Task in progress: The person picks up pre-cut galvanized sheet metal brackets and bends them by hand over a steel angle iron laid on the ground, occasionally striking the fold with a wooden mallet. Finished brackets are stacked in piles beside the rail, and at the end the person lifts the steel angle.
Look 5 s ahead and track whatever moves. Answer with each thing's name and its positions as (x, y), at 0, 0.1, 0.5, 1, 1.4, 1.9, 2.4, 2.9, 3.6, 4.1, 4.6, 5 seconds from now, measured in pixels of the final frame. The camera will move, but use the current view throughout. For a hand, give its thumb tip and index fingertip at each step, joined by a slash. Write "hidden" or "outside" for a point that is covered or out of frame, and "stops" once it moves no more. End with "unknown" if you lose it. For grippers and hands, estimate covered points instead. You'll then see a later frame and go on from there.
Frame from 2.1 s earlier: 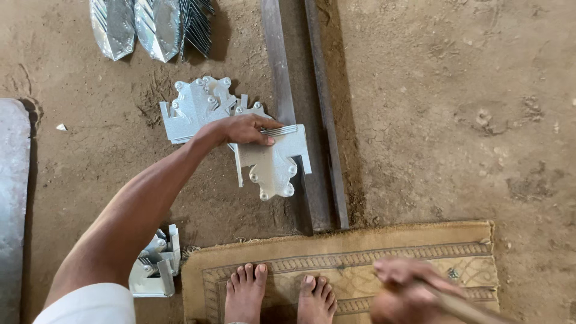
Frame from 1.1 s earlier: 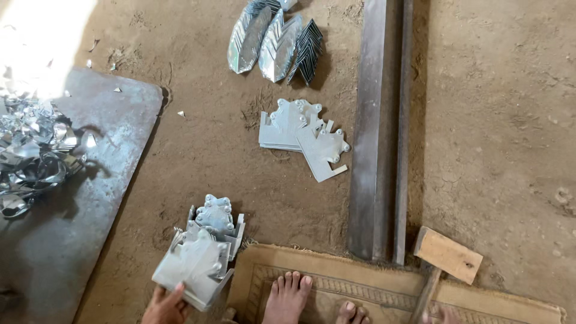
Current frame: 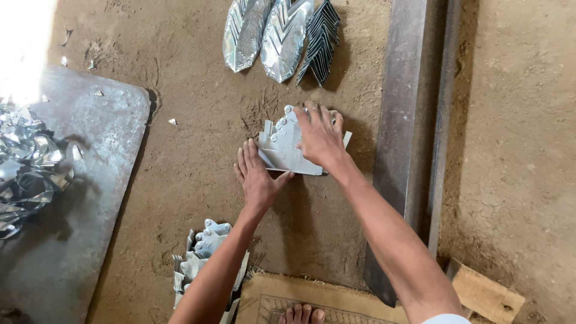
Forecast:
bundle of galvanized brackets: (292, 151) (293, 154) (286, 171) (294, 174) (296, 173) (301, 179) (303, 205) (389, 254) (436, 316) (440, 315) (401, 271) (392, 267)
left hand: (292, 174)/(248, 141) (292, 172)/(250, 141) (283, 187)/(258, 164) (287, 186)/(260, 169) (283, 185)/(266, 170) (291, 189)/(262, 166) (289, 198)/(271, 174) (381, 266)/(375, 240) (412, 321)/(409, 289) (405, 302)/(400, 273) (383, 258)/(378, 242) (380, 259)/(375, 238)
right hand: (300, 143)/(292, 106) (303, 146)/(295, 109) (303, 201)/(308, 160) (335, 190)/(340, 152) (329, 140)/(323, 112) (345, 190)/(344, 156) (331, 206)/(334, 189) (412, 263)/(418, 243) (461, 294)/(478, 273) (474, 308)/(500, 290) (427, 260)/(460, 241) (417, 261)/(451, 242)

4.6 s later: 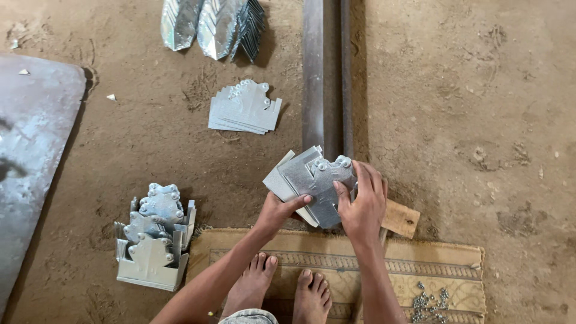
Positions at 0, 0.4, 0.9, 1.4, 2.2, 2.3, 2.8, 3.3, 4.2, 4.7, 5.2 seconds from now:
wooden mallet: (399, 221) (399, 221) (399, 221) (399, 221) (399, 221) (399, 221) (387, 224) (381, 226) (497, 317) (378, 153) (425, 163)
bundle of galvanized brackets: (313, 186) (308, 186) (302, 192) (331, 187) (301, 190) (279, 168) (277, 142) (296, 143) (292, 144) (290, 144) (295, 141)
left hand: (308, 199)/(306, 193) (306, 201)/(303, 190) (300, 210)/(296, 193) (302, 206)/(305, 197) (294, 203)/(296, 196) (274, 184)/(271, 180) (288, 160)/(283, 156) (297, 162)/(298, 161) (294, 164)/(295, 162) (297, 162)/(289, 159) (307, 161)/(297, 148)
right hand: (336, 183)/(355, 162) (330, 187)/(350, 164) (326, 189)/(340, 171) (375, 177)/(377, 163) (329, 176)/(335, 159) (356, 186)/(364, 171) (352, 288)/(375, 279) (352, 301)/(341, 307) (384, 280)/(378, 269) (358, 247)/(352, 251) (371, 248)/(362, 254)

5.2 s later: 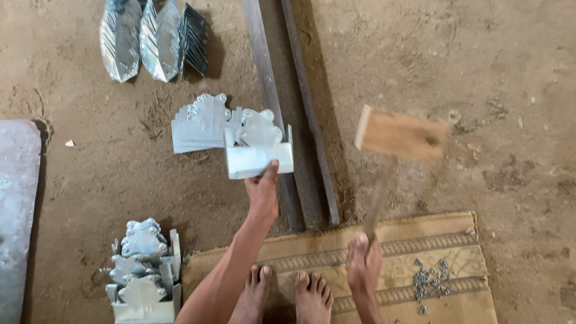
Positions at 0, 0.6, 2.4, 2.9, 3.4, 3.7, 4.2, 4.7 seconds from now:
wooden mallet: (400, 138) (500, 147) (365, 206) stops
bundle of galvanized brackets: (258, 148) (269, 172) (140, 313) stops
bundle of galvanized brackets: (202, 125) (202, 125) (202, 125) (216, 143) (218, 162) (247, 205) (229, 201) (241, 198)
left hand: (279, 163)/(269, 151) (263, 157)/(272, 141) (163, 194)/(140, 173) (208, 154)/(217, 103) (206, 167)/(211, 150) (228, 209)/(242, 192) (223, 214)/(183, 189) (224, 215)/(205, 196)
right hand: (363, 235)/(356, 242) (393, 265)/(386, 271) (277, 261)/(269, 258) (271, 252)/(263, 245) (299, 234)/(305, 226) (288, 229)/(301, 199) (265, 216)/(260, 195) (268, 206)/(269, 194)

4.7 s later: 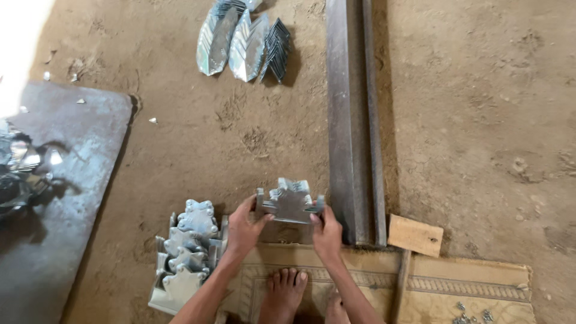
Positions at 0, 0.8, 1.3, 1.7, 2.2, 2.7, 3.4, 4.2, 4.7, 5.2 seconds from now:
wooden mallet: (414, 238) (414, 238) (414, 238) (414, 238) (414, 238) (414, 238) (410, 250) (503, 233) (425, 161) (455, 179)
bundle of galvanized brackets: (290, 202) (331, 204) (353, 221) (360, 219) (364, 225) (340, 224) (303, 153) (317, 154) (317, 152) (315, 171)
left hand: (271, 214)/(257, 193) (319, 221)/(318, 214) (337, 234)/(335, 218) (334, 234)/(332, 215) (338, 243)/(337, 220) (326, 235)/(328, 228) (313, 171)/(306, 166) (324, 171)/(322, 170) (325, 167)/(318, 161) (317, 156)/(326, 145)
right hand: (313, 216)/(316, 205) (356, 226)/(365, 208) (387, 221)/(402, 202) (406, 222)/(413, 211) (406, 217)/(411, 207) (368, 214)/(373, 198) outside/(402, 318) (405, 257)/(404, 257) (387, 255)/(384, 264) (414, 290)/(410, 289)

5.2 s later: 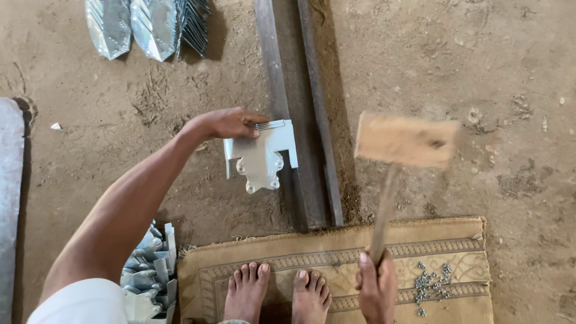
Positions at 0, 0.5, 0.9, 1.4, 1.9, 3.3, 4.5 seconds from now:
wooden mallet: (404, 144) (418, 139) (431, 134) (376, 181) (376, 208) (376, 208) (410, 213)
bundle of galvanized brackets: (261, 153) (266, 160) (266, 160) (275, 166) (156, 305) hidden hidden
pile of nested galvanized brackets: (148, 270) (148, 270) (148, 270) (148, 270) (148, 270) (207, 134) (206, 141)
left hand: (260, 137)/(271, 121) (263, 140)/(279, 125) (261, 140)/(277, 126) (251, 155)/(257, 137) outside/(138, 317) (209, 175)/(197, 178) (236, 165)/(241, 148)
right hand: (374, 260)/(371, 259) (301, 274)/(320, 275) (361, 236)/(357, 234) (360, 255)/(363, 264) unknown

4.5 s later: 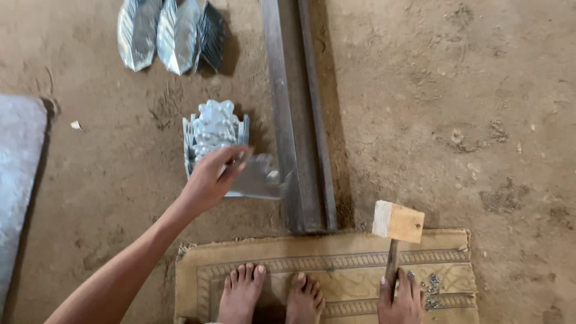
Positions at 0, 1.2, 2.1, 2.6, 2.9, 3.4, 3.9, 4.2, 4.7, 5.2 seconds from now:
wooden mallet: (398, 224) (384, 214) (384, 214) (384, 214) (395, 223) (456, 262) stops
single galvanized bracket: (256, 177) (297, 177) (298, 174) (296, 176) (298, 175) (297, 176) (294, 178) (295, 178) (391, 147) (384, 143)
single galvanized bracket: hidden (216, 177) (216, 177) (216, 177) (216, 177) (216, 177) (216, 177) (216, 177) (216, 177) (291, 183)
left hand: (242, 168)/(247, 153) (286, 154)/(289, 144) (300, 165)/(289, 138) (267, 169)/(265, 153) (278, 155)/(276, 144) (282, 145)/(279, 132) (284, 150)/(280, 132) (249, 169)/(239, 142) (210, 190)/(209, 163) (277, 161)/(277, 147)
right hand: (383, 272)/(401, 260) (299, 146)/(301, 137) (296, 150)/(296, 135) (353, 251)/(365, 241) (392, 286)/(409, 285) (307, 141)/(309, 127) (302, 143)/(309, 126) (295, 180)/(316, 158) (386, 158)/(413, 140) (350, 159)/(356, 144)

